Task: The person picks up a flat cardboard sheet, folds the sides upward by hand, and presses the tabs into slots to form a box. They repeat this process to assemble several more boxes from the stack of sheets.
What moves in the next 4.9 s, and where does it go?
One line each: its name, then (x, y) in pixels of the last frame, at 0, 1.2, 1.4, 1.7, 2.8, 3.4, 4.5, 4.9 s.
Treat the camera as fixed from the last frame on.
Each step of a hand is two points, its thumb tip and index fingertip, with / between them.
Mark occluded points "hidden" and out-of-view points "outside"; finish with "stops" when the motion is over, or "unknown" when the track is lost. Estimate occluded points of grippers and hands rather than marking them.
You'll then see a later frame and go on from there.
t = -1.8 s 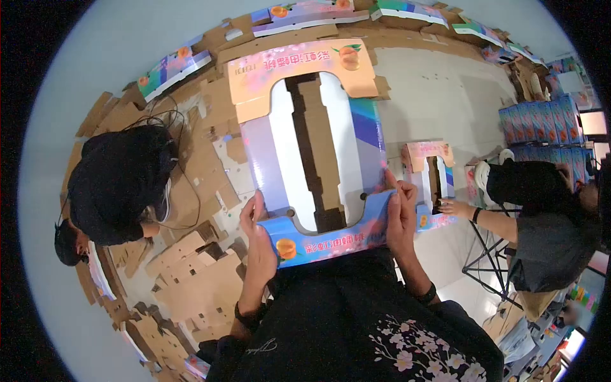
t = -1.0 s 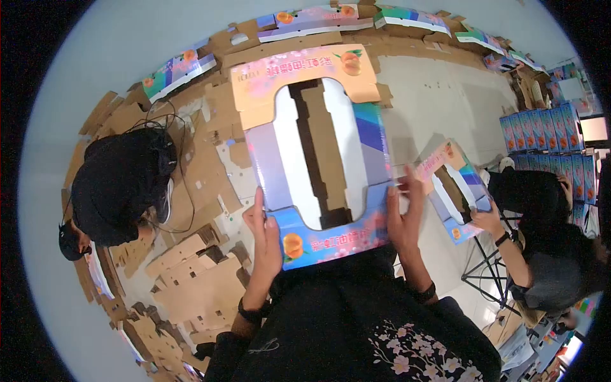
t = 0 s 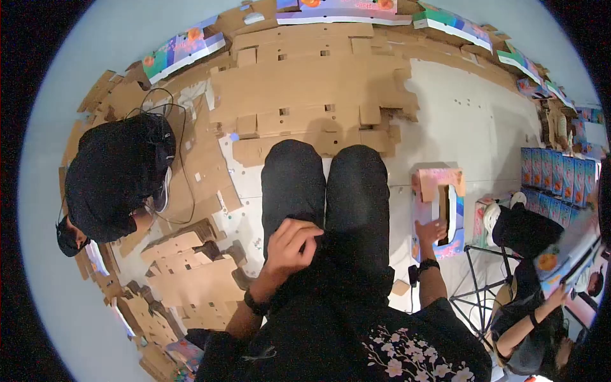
colorful peach-print cardboard box: (439, 212) (465, 328) stops
foldable peach-print cardboard box sheet: (310, 94) (300, 140) (291, 190) (312, 174) (337, 212) (337, 213) (357, 217) (358, 214)
left hand: (309, 234)/(318, 231) (275, 257)/(273, 216) (337, 248)/(309, 221) (312, 304)/(308, 289) (235, 305)/(222, 271) (246, 307)/(197, 277) (285, 317)/(289, 287) (282, 291)/(281, 256)
right hand: (415, 221)/(440, 216) (248, 318)/(241, 301) (244, 343)/(243, 333) (434, 266)/(435, 250) (417, 321)/(435, 277) (399, 325)/(445, 272) (390, 314)/(404, 286) (412, 293)/(416, 271)

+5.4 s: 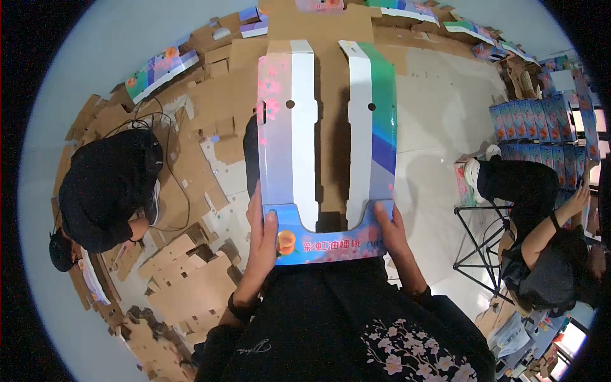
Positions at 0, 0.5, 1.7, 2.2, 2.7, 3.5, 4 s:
foldable peach-print cardboard box sheet: (328, 153) (243, 156) (260, 78) (252, 135) (252, 131) (297, 139) (297, 141)
left hand: (272, 216)/(261, 189) (190, 181)/(123, 144) (156, 108)/(183, 82) (402, 182)/(394, 153) (305, 252)/(295, 231) (198, 219)/(192, 209) (240, 260)/(235, 237)
right hand: (378, 206)/(384, 186) (394, 235)/(395, 136) (286, 189)/(277, 136) (298, 135)/(288, 106) (319, 131)/(289, 105) (412, 188)/(423, 175) (379, 233)/(382, 218)

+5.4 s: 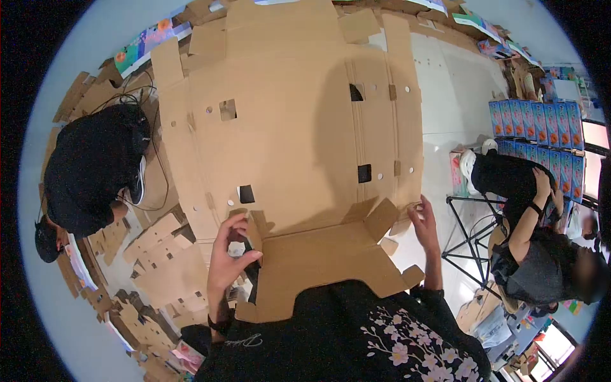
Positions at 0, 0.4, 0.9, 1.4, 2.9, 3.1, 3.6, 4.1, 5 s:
foldable peach-print cardboard box sheet: (298, 148) (296, 149) (292, 147) (271, 142) (300, 136) (299, 137) (300, 134) (299, 136) (243, 82)
left hand: (263, 255)/(244, 216) (275, 262)/(265, 220) (207, 230)/(190, 216) (215, 284)/(181, 237) (242, 226)/(230, 190) (240, 224)/(233, 187) (238, 216)/(234, 188) (238, 217)/(241, 204) (144, 132)/(113, 88)
right hand: (409, 211)/(419, 196) (437, 242)/(428, 207) (380, 239)/(408, 180) (371, 233)/(358, 182) (379, 204)/(381, 175) (379, 199)/(381, 171) (374, 193)/(375, 170) (373, 190)/(375, 167) (432, 198)/(440, 111)

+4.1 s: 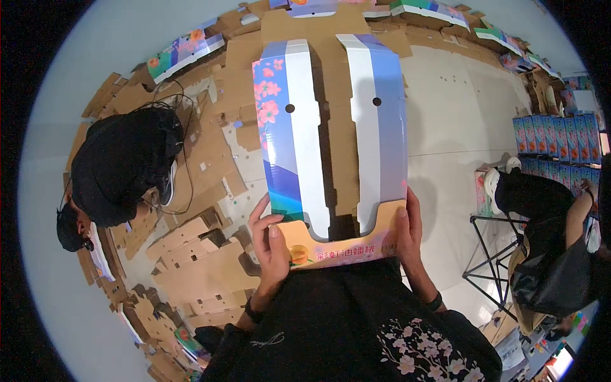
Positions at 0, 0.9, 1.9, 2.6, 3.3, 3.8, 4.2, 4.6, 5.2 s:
foldable peach-print cardboard box sheet: (334, 153) (294, 107) (341, 48) (331, 113) (331, 111) (331, 103) (332, 122) (335, 164) (337, 155)
left hand: (273, 225)/(276, 213) (193, 140)/(161, 95) (214, 67)/(245, 48) (285, 181)/(284, 165) (286, 230)/(279, 201) (291, 194)/(266, 155) (275, 210)/(267, 182) (275, 271)/(258, 218) (272, 221)/(262, 188)
right hand: (400, 207)/(403, 185) (453, 216)/(461, 140) (381, 152)/(413, 79) (384, 180)/(382, 151) (380, 226)/(387, 197) (381, 189)/(398, 174) (393, 203)/(403, 201) (383, 269)/(406, 216) (408, 221)/(404, 198)

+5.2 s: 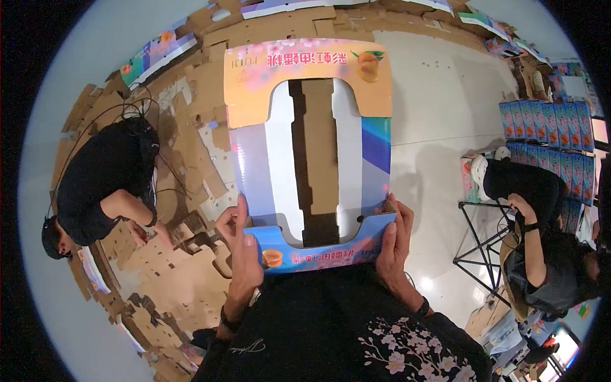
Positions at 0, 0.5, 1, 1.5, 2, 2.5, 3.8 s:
foldable peach-print cardboard box sheet: (313, 158) (313, 156) (313, 160) (316, 161) (312, 160) (313, 162) (426, 152)
left hand: (248, 234)/(237, 198) (250, 234)/(247, 207) (257, 224)/(245, 193) (254, 226)/(243, 195) (253, 225)/(241, 193) (256, 225)/(241, 195) (285, 154)/(287, 147)
right hand: (394, 223)/(389, 198) (392, 218)/(388, 201) (392, 208)/(389, 203) (384, 217)/(384, 218) (382, 208)/(382, 208) (377, 201)/(393, 176) (414, 171)/(425, 162)

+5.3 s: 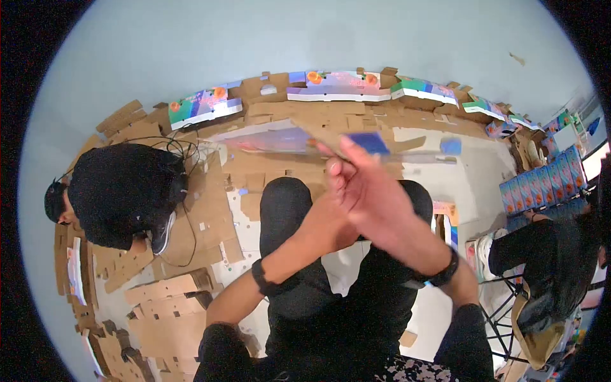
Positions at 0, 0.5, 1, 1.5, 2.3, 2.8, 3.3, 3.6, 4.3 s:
foldable peach-print cardboard box sheet: (310, 143) (292, 193) (287, 212) (296, 202) (305, 230) (305, 234) (306, 246) (316, 254) (313, 252)
left hand: (364, 214)/(371, 175) (373, 204)/(369, 167) (314, 259)/(317, 248) (301, 286)/(298, 272) (319, 319)/(309, 293) (306, 319)/(304, 295) (301, 327)/(303, 307) (294, 318)/(302, 310) (286, 304)/(289, 298)
right hand: (350, 141)/(322, 148) (263, 265)/(259, 290) (364, 259)/(365, 247) (379, 247)/(372, 239) (372, 286)/(363, 270) (370, 300)/(362, 285) (372, 314)/(367, 300) (394, 332)/(394, 330) (379, 293)/(396, 260)

